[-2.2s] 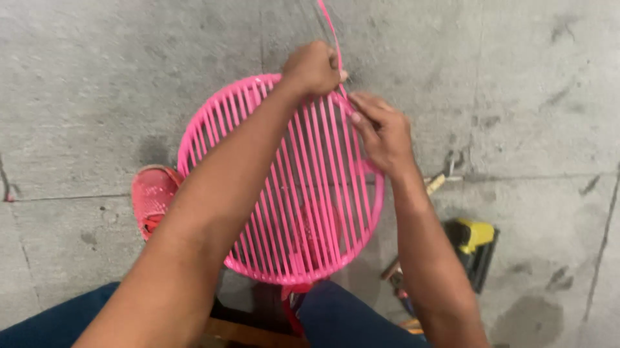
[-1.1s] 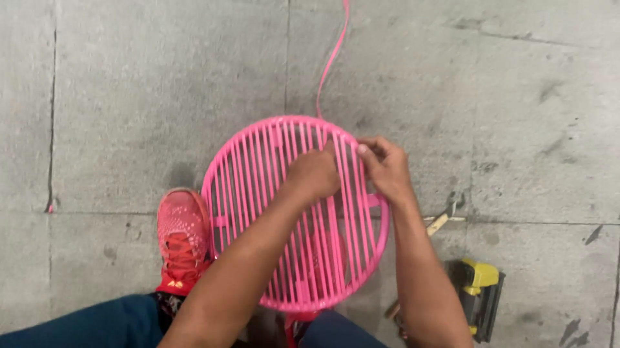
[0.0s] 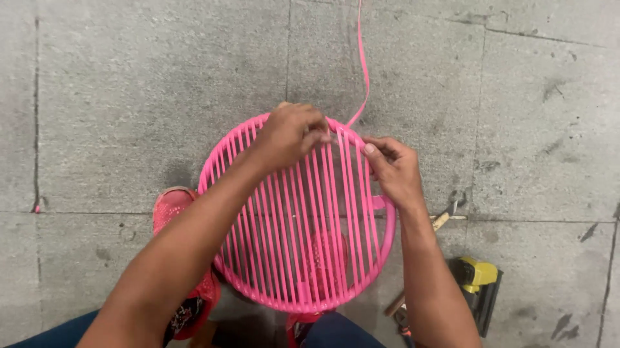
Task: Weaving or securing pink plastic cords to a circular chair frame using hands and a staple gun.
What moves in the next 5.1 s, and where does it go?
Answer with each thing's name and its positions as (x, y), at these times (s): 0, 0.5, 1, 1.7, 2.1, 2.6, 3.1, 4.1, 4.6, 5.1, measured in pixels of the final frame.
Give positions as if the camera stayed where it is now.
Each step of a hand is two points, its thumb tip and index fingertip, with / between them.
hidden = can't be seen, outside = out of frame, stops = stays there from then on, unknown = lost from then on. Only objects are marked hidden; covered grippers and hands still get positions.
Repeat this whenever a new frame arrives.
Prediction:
loose pink plastic cord: (366, 79) (321, 88) (331, 88) (330, 84) (321, 81) (340, 83) (329, 70) (328, 73) (332, 75) (334, 81)
left hand: (331, 143)/(322, 137) (327, 169)/(334, 166) (318, 162)/(311, 138) (326, 156)/(314, 131) (334, 161)/(321, 157) (323, 151)/(320, 143) (333, 106)/(324, 112) (322, 104)/(319, 103) (325, 101)/(323, 104) (330, 104)/(322, 105)
right hand: (366, 147)/(362, 140) (366, 147)/(362, 141) (361, 149)/(358, 142) (363, 150)/(358, 143) (363, 149)/(359, 143) (365, 148)/(361, 140) (365, 141)/(362, 133) (378, 134)/(367, 134) (372, 138)/(363, 129) (361, 123)/(353, 121)

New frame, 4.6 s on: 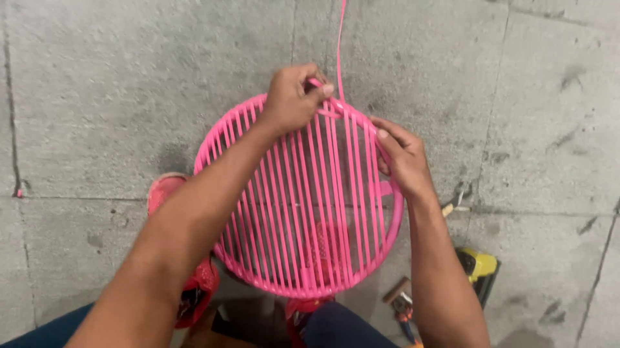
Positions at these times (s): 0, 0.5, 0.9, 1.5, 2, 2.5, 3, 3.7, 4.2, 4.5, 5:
round pink woven chair frame: (298, 194) (301, 195) (300, 190) (299, 201) (304, 205) (305, 200) (308, 200) (310, 206) (310, 200) (306, 200) (304, 197)
loose pink plastic cord: (339, 58) (340, 65) (339, 77) (339, 85) (342, 59) (343, 51) (347, 55) (359, 33) outside (380, 1) (378, 14)
yellow and black pneumatic staple gun: (480, 271) (480, 271) (480, 271) (480, 271) (480, 271) (480, 271) (480, 271) (491, 324) (307, 203) (301, 169) (322, 162)
left hand: (329, 87)/(327, 89) (333, 90)/(325, 90) (330, 86)/(323, 85) (326, 97)/(317, 95) (332, 97)/(327, 92) (336, 91)/(329, 90) (342, 95)/(335, 91) (351, 93)/(344, 87) (375, 93)/(366, 89) (374, 93)/(371, 85) (375, 93)/(364, 91)
right hand: (378, 130)/(367, 119) (366, 113)/(357, 111) (371, 121)/(362, 115) (389, 267)/(392, 263) (377, 271)/(383, 269) (466, 305)/(504, 318) (491, 295)/(461, 293) (517, 309)/(498, 290) (396, 204)/(433, 187) (378, 180)/(422, 164) (365, 171)/(405, 156)

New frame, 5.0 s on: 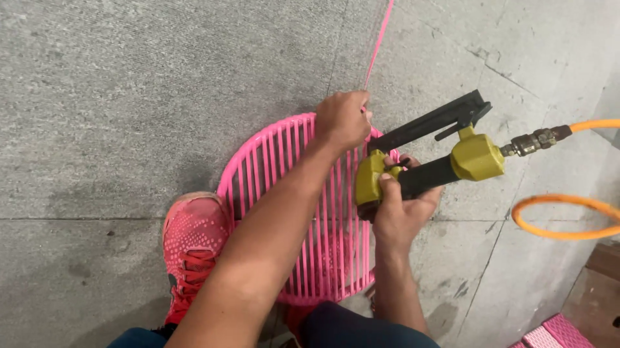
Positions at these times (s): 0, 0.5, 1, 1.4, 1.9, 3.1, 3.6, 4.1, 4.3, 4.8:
round pink woven chair frame: (310, 208) (307, 211) (311, 219) (311, 225) (315, 224) (311, 207) (307, 209) (315, 209) stops
loose pink plastic cord: (376, 53) (374, 61) (354, 83) (350, 74) (345, 78) (344, 65) (346, 59) (361, 58) (396, 89) (407, 151)
yellow and black pneumatic staple gun: (426, 162) (424, 164) (483, 267) (424, 288) (410, 283) stops
knife with pale wooden handle: (403, 225) (403, 225) (403, 225) (403, 225) (381, 220) (352, 112) (335, 117) (374, 249) (360, 269) (360, 269)
left hand: (371, 114)/(362, 112) (370, 119)/(364, 114) (345, 121)/(332, 117) (331, 114)/(320, 117) (324, 111)/(313, 120) (331, 118)/(314, 120) (328, 132)/(310, 138) (339, 126)/(329, 130) (409, 85)/(388, 82) (352, 157)/(339, 121)
right hand: (387, 175)/(419, 161) (384, 175)/(415, 159) (472, 266)/(478, 267) (420, 288)/(408, 291) (371, 221)/(384, 226) (373, 119)/(374, 105) (371, 115)/(371, 113) (392, 252)/(400, 245) (401, 249)/(408, 243) (402, 212)/(394, 210)

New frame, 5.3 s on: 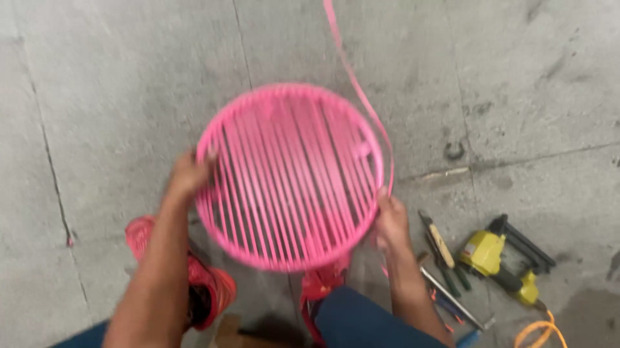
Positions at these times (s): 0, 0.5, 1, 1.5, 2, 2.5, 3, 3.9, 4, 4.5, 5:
round pink woven chair frame: (290, 177) (292, 114) (291, 111) (296, 115) (291, 117) (293, 119) (294, 122) (299, 135) (297, 133) (295, 130) (303, 132)
loose pink plastic cord: (368, 104) (358, 107) (357, 98) (350, 111) (356, 102) (335, 113) (334, 109) (349, 71) (349, 72) (337, 60) (344, 41)
left hand: (215, 151)/(199, 147) (260, 198)/(273, 201) (290, 200)/(293, 188) (317, 198)/(322, 196) (310, 198)/(316, 197) (309, 201)/(316, 201) (309, 207)/(315, 203) (306, 221)/(314, 222) stops
right hand: (383, 190)/(370, 190) (366, 170)/(366, 173) (368, 173)/(364, 174) (336, 197)/(337, 192) (404, 180)/(404, 178) (368, 176)/(360, 187) (398, 155)/(387, 158) (380, 76)/(370, 88) (380, 76)/(371, 88) (375, 66)/(367, 77) (370, 58)/(367, 74)

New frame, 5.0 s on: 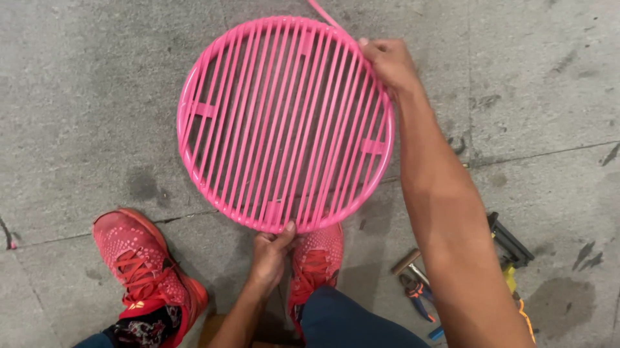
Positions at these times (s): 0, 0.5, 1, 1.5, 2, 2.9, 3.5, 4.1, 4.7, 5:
round pink woven chair frame: (286, 124) (280, 109) (278, 105) (289, 104) (307, 90) (308, 102) (307, 101) (310, 103) (328, 119) (362, 162)
loose pink plastic cord: (331, 21) (354, 27) (363, 31) (362, 220) (344, 132) (352, 145) (353, 144) (357, 146) (346, 257) (313, 32)
left hand: (290, 224)/(296, 220) (281, 217)/(286, 208) (295, 222)/(291, 205) (344, 209)/(337, 194) (305, 196)/(307, 183) (320, 198)/(317, 187) (314, 195)/(313, 187) (316, 197)/(318, 187) (351, 237)/(355, 235) (276, 111)/(272, 111)
right hand: (359, 42)/(356, 60) (367, 40)/(362, 59) (376, 48)/(370, 58) (389, 161)/(376, 164) (353, 193)/(360, 188) (346, 204)/(355, 199) (341, 203)/(349, 200) (345, 206)/(355, 201) (386, 212)/(366, 195) (430, 229)/(417, 210)

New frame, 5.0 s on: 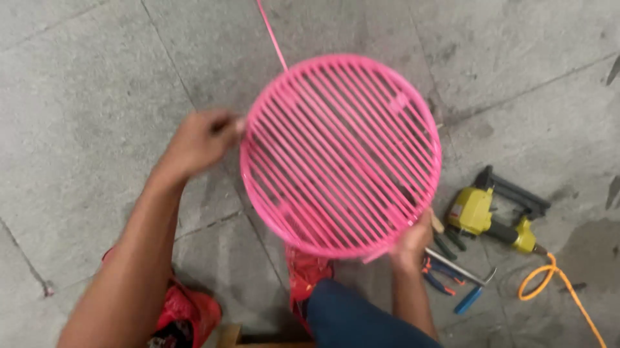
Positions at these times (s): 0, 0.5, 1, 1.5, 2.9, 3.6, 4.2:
round pink woven chair frame: (341, 157) (336, 148) (316, 143) (285, 159) (289, 154) (262, 158) (264, 64)
loose pink plastic cord: (275, 43) (330, 27) (369, 20) (346, 19) outside (348, 45) (352, 17)
left hand: (242, 127)/(241, 126) (250, 65)/(265, 77) (211, 93)/(225, 99) (171, 125)/(190, 123) (166, 96)/(195, 103) (184, 76)/(192, 105) (279, 210)/(274, 232)
right hand: (429, 209)/(415, 192) (446, 185)/(428, 169) (435, 159)/(413, 148) (429, 156)/(402, 149) (405, 124)/(380, 120) (387, 163)/(365, 156) (327, 153)/(315, 146)

